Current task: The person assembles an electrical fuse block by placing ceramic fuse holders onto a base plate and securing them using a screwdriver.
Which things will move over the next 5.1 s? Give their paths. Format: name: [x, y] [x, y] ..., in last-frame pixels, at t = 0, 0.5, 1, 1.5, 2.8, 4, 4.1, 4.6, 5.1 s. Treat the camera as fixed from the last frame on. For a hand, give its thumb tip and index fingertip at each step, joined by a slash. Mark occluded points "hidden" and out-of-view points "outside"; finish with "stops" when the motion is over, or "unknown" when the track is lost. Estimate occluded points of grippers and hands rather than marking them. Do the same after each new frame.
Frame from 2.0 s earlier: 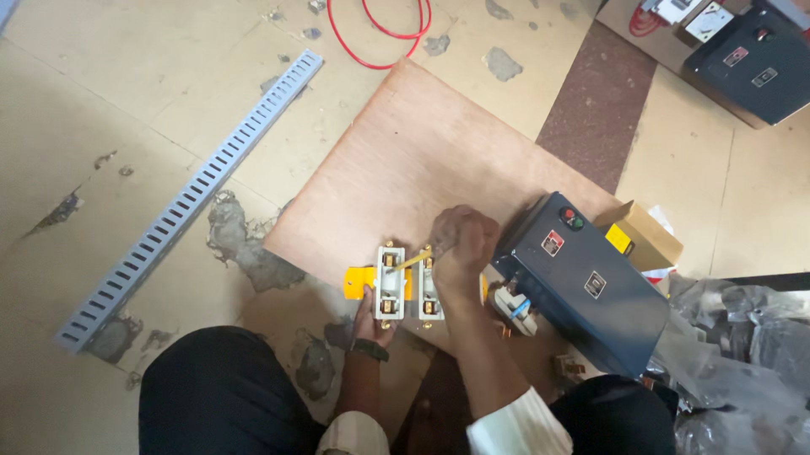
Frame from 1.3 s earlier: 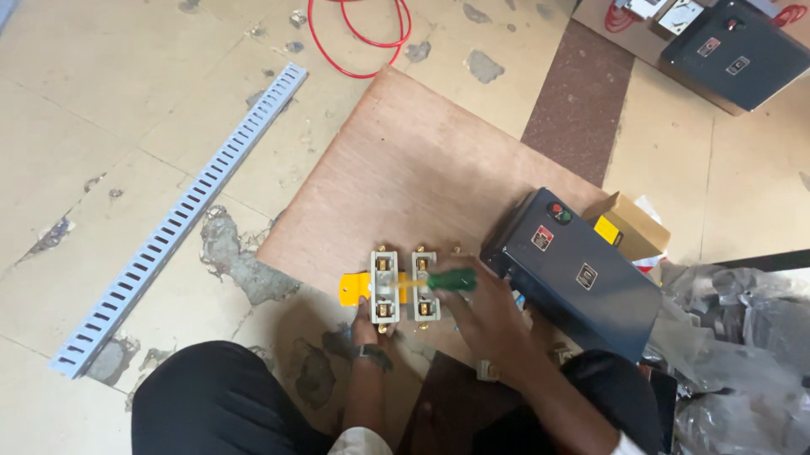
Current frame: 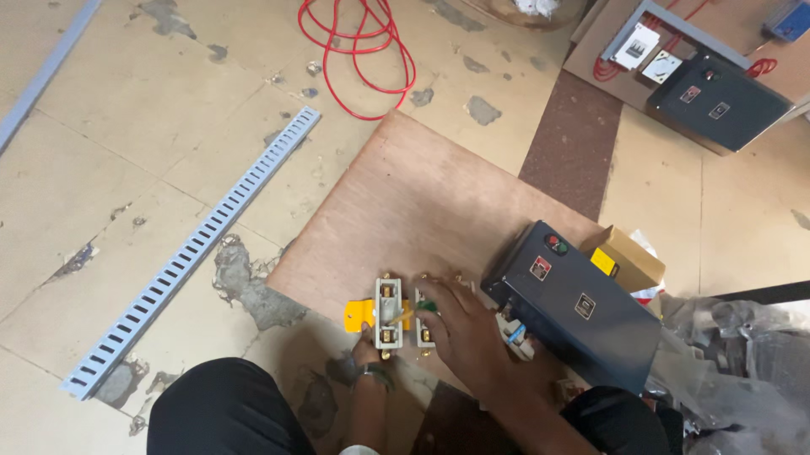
green-handled screwdriver: [420, 307] [420, 310] [404, 320] [420, 313] [569, 243] [590, 307] stops
yellow base plate with three ceramic fuse holders: [410, 315] [410, 316] [416, 318] [411, 313] [442, 319] [437, 301] [439, 298] [426, 293] [423, 289]
left hand: [358, 301]/[386, 301] [357, 297]/[382, 300] [359, 305]/[388, 313] [358, 302]/[387, 310] [383, 300]/[373, 271] [396, 318]/[376, 252] [397, 309]/[369, 248] [364, 303]/[362, 284] [361, 276]/[358, 262]
right hand: [427, 317]/[425, 289] [424, 310]/[419, 291] [413, 315]/[442, 327] [454, 285]/[443, 286] [572, 258]/[560, 256] [448, 321]/[466, 268] [452, 325]/[466, 265] [457, 317]/[457, 282] [462, 280]/[458, 275]

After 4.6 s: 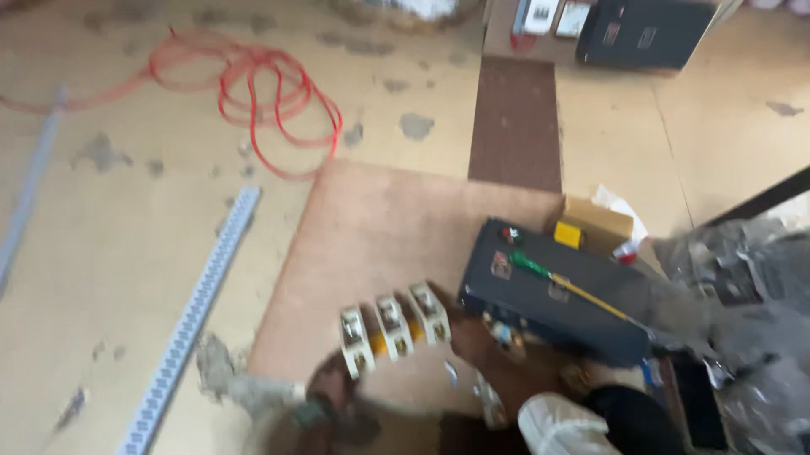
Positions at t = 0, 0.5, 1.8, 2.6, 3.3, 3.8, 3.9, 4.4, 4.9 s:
green-handled screwdriver: [566, 284] [566, 284] [563, 281] [456, 326] [464, 335] [457, 343] stops
yellow base plate with three ceramic fuse holders: [394, 330] [382, 330] [377, 343] stops
left hand: [349, 354]/[345, 334] [335, 330]/[331, 316] [442, 367]/[443, 371] [431, 338]/[444, 325] [418, 351]/[430, 341] [415, 350]/[423, 340] [419, 350]/[427, 340] [420, 348]/[426, 336] [415, 341]/[420, 327]
right hand: [448, 335]/[437, 301] [437, 299]/[433, 295] [526, 263]/[519, 243] [474, 320]/[475, 294] [476, 328]/[484, 298] [471, 335]/[470, 310] [471, 334]/[472, 308] [467, 341]/[466, 322] [455, 346]/[460, 322]

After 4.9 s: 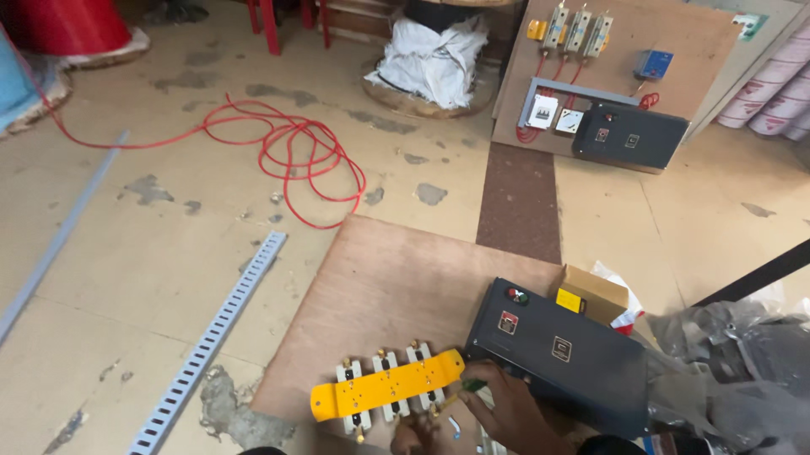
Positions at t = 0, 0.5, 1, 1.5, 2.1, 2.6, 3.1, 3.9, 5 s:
green-handled screwdriver: [466, 389] [472, 386] [456, 379] [449, 376] [468, 388] [456, 382] [451, 393] [459, 378] [451, 383]
left hand: [420, 395]/[425, 383] [422, 405]/[423, 390] [425, 413]/[423, 396] [428, 399]/[434, 370] [408, 424]/[404, 365] [432, 409]/[443, 360] [453, 381]/[454, 370] [455, 374]/[452, 354] [454, 386]/[450, 370]
right hand: [463, 398]/[470, 374] [474, 377]/[473, 371] [462, 337]/[454, 354] [453, 318]/[455, 350] [504, 342]/[487, 369] [470, 347]/[460, 355] [445, 348]/[449, 348] [447, 365]/[448, 368] [448, 357]/[452, 364]

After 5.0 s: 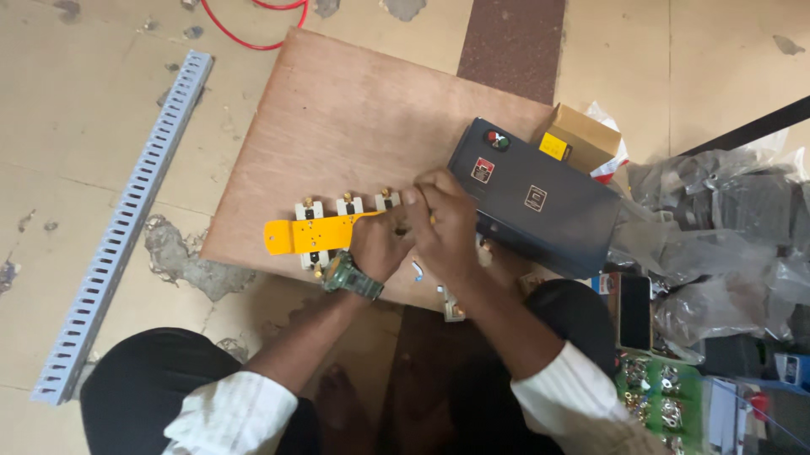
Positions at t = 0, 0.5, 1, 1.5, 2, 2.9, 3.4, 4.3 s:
green-handled screwdriver: [408, 227] [420, 226] [430, 219] [435, 227] [407, 237] [409, 226] [431, 219] [406, 237]
left hand: [417, 229]/[413, 213] [417, 242]/[417, 234] [424, 250]/[421, 244] [424, 251]/[422, 238] [412, 243]/[408, 237] [409, 244]/[407, 242] [408, 249]/[410, 247] [412, 238]/[408, 224]
right hand: [405, 199]/[411, 207] [412, 190]/[416, 225] [427, 186]/[436, 220] [435, 180]/[430, 227] [400, 209]/[401, 214] [404, 196]/[402, 232] [424, 179]/[415, 204] [426, 196]/[420, 219]

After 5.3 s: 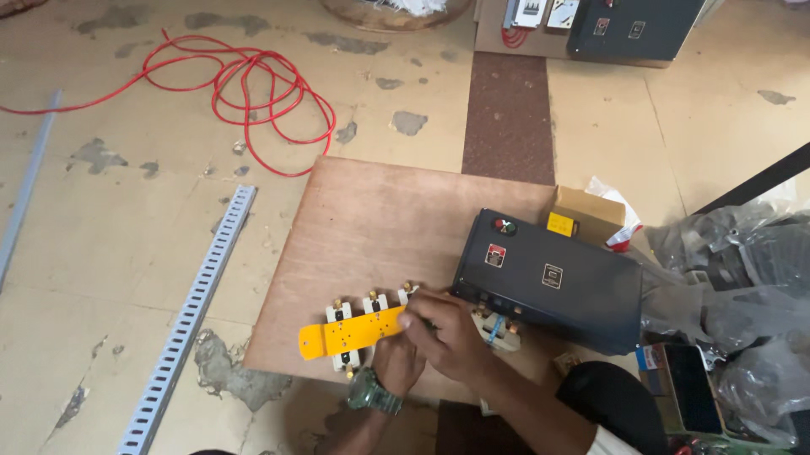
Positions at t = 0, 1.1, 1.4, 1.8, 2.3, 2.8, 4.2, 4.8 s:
green-handled screwdriver: [428, 327] [435, 326] [441, 316] [434, 311] [426, 304] [431, 319] [436, 314] [457, 298]
left hand: [425, 335]/[426, 328] [435, 343]/[447, 335] [434, 342]/[437, 336] [425, 325]/[422, 319] [430, 329]/[426, 324] [432, 344]/[429, 330] [444, 340]/[436, 311] [435, 367]/[430, 350]
right hand: [410, 325]/[409, 326] [440, 308]/[440, 339] [439, 289]/[441, 324] [410, 310]/[411, 311] [414, 296]/[412, 311] [428, 281]/[422, 313] [434, 337]/[428, 323] [455, 312]/[449, 303]

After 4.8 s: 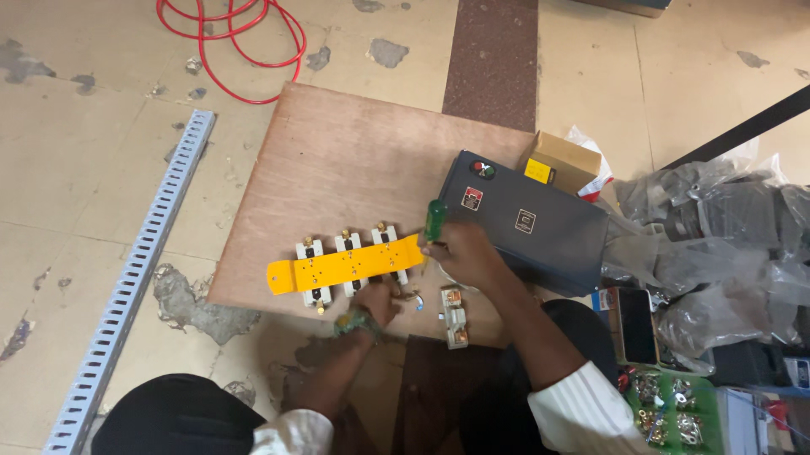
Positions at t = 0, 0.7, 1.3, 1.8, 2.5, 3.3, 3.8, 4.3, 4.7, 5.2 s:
green-handled screwdriver: [430, 236] [383, 258] [388, 269] [399, 262] [399, 265] [401, 268] [402, 270] [400, 278] [384, 267] [382, 263]
left hand: [405, 304]/[400, 288] [359, 288]/[377, 283] [356, 281]/[368, 272] [351, 286]/[377, 276] [341, 289]/[350, 276] [351, 285]/[356, 281] [345, 287]/[351, 283] [389, 285]/[393, 273] [381, 284]/[388, 265] [390, 272]/[401, 244]
right hand: [427, 250]/[422, 241] [376, 272]/[374, 265] [380, 277]/[381, 272] [394, 270]/[396, 267] [392, 273]/[392, 267] [392, 273]/[395, 269] [392, 275]/[396, 270] [390, 280]/[392, 268] [391, 231]/[383, 241] [394, 223]/[388, 235]

